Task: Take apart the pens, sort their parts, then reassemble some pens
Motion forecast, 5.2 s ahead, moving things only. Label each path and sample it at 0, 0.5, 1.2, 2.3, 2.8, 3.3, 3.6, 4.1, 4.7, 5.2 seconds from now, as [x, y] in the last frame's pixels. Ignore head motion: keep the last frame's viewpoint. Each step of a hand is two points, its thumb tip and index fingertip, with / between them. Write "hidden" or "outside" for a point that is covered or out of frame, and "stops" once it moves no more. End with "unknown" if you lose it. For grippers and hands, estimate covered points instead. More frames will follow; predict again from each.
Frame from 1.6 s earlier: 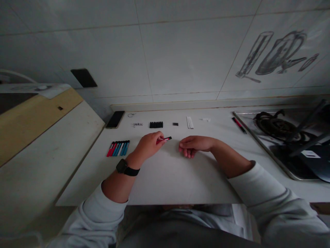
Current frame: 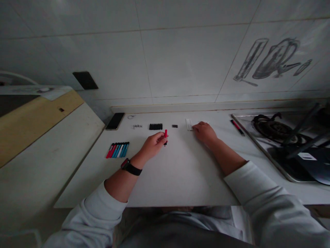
red pen barrel with black clicker: [166, 136] [166, 137] [166, 137] [168, 139] [169, 140] [171, 141] [171, 141] [168, 141] stops
white ink refill: [191, 125] [191, 125] [191, 124] [185, 128] [184, 128] [178, 136] [178, 136] [202, 118] [196, 129] [195, 129]
left hand: [167, 139]/[168, 137] [167, 139]/[168, 138] [167, 140]/[167, 140] [169, 143]/[169, 141] [170, 144]/[170, 142] [171, 145]/[172, 143] [170, 144]/[172, 144] stops
right hand: [196, 129]/[193, 128] [197, 130]/[194, 130] [190, 137]/[188, 138] [184, 128]/[185, 128] [184, 128]/[185, 128] [178, 136]/[176, 136] [177, 136]/[176, 137] [201, 115]/[201, 118] [198, 126]/[197, 124] [198, 127]/[196, 125]

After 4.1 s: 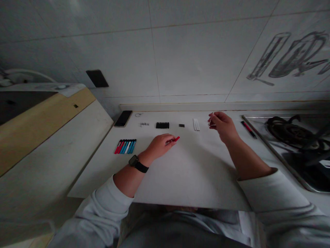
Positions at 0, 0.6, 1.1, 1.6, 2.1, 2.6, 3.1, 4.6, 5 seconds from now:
white ink refill: [211, 118] [204, 129] [203, 130] stops
left hand: [176, 143]/[176, 143] [175, 143]/[179, 141] [175, 143]/[179, 142] [174, 143]/[179, 142] [173, 139]/[178, 135] [170, 139]/[173, 139] [168, 140]/[173, 142] [173, 137]/[169, 136] [176, 142]/[173, 140]
right hand: [210, 115]/[209, 118] [206, 126]/[205, 124] [205, 127]/[204, 125] [205, 127]/[204, 125] [219, 121]/[218, 117] [221, 125]/[218, 120] [220, 123]/[217, 121] [186, 135]/[185, 136] [184, 138]/[184, 137]

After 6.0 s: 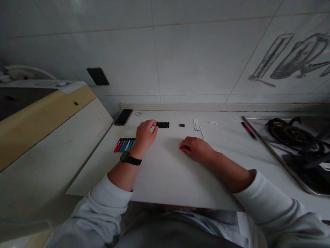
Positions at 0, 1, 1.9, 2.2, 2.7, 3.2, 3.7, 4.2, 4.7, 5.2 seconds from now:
black pen grip: [168, 125] [168, 125] [169, 124] [179, 132] [182, 135] stops
silver pen tip: hidden hidden hidden [169, 133] [176, 137] stops
left hand: [156, 128]/[157, 123] [145, 131]/[147, 129] [159, 130]/[159, 130] [169, 133]/[167, 132] [177, 139]/[175, 138] [175, 139]/[174, 137] stops
right hand: [182, 149]/[182, 149] [172, 130]/[169, 126] [171, 126]/[169, 125] [180, 129]/[179, 133] [183, 135]/[182, 135] [182, 138]/[182, 135] stops

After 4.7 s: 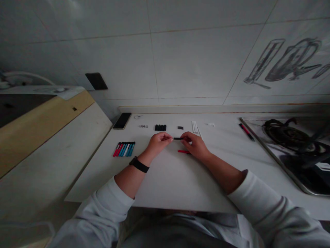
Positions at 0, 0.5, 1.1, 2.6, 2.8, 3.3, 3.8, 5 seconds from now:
white ink refill: [200, 132] [200, 132] [200, 132] hidden hidden hidden hidden [207, 133]
right hand: [182, 140]/[181, 139] [182, 141]/[181, 139] [182, 140]/[181, 142] [186, 135]/[184, 135] [186, 136]/[184, 136] [183, 138]/[181, 138] [182, 140]/[180, 140] [215, 137]/[214, 136]

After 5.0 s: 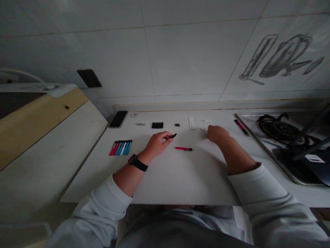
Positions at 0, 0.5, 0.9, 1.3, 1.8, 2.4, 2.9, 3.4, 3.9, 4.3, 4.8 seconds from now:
red pen barrel with black clicker: [184, 149] [184, 149] [184, 149] [184, 149] [184, 149] [184, 149] [184, 149] [184, 138] [188, 128] [187, 130] [184, 136]
white ink refill: [204, 130] [203, 130] [190, 131] [182, 134] [182, 133] [180, 136] [176, 126] [176, 127] [176, 129] [177, 131] hidden
left hand: [173, 140]/[173, 138] [173, 140]/[173, 137] [170, 137]/[170, 135] [170, 137]/[170, 135] [169, 137]/[170, 135] [172, 140]/[173, 138] [168, 135]/[169, 134] [167, 135]/[168, 133] [167, 135]/[168, 134] [167, 136]/[169, 134] [170, 137]/[171, 138]
right hand: [212, 134]/[210, 132] [211, 136]/[209, 133] [196, 135]/[191, 134] [190, 135]/[184, 135] [189, 135]/[183, 134] [184, 137]/[177, 136] [183, 138]/[183, 135] [185, 139]/[182, 139] [187, 129]/[185, 129] [187, 131]/[183, 131] [182, 136]/[179, 136]

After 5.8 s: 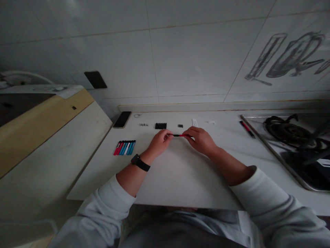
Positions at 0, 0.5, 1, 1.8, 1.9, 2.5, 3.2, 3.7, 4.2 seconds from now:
red pen barrel with black clicker: [186, 136] [187, 135] [187, 135] [187, 137] [187, 136] [187, 137] [187, 135] [191, 128] [196, 127]
black pen grip: [176, 136] [176, 136] [176, 135] [176, 136] [177, 135] [177, 136] [176, 135] [183, 135] [192, 135]
silver pen tip: hidden hidden hidden hidden hidden hidden hidden [179, 139] [189, 141]
right hand: [186, 136]/[183, 136] [186, 136]/[183, 135] [186, 135]/[183, 135] [186, 136]/[183, 137] [186, 136]/[184, 136] [186, 136]/[183, 136] [186, 135]/[184, 135] [194, 124]/[193, 121] [200, 120]/[203, 117]

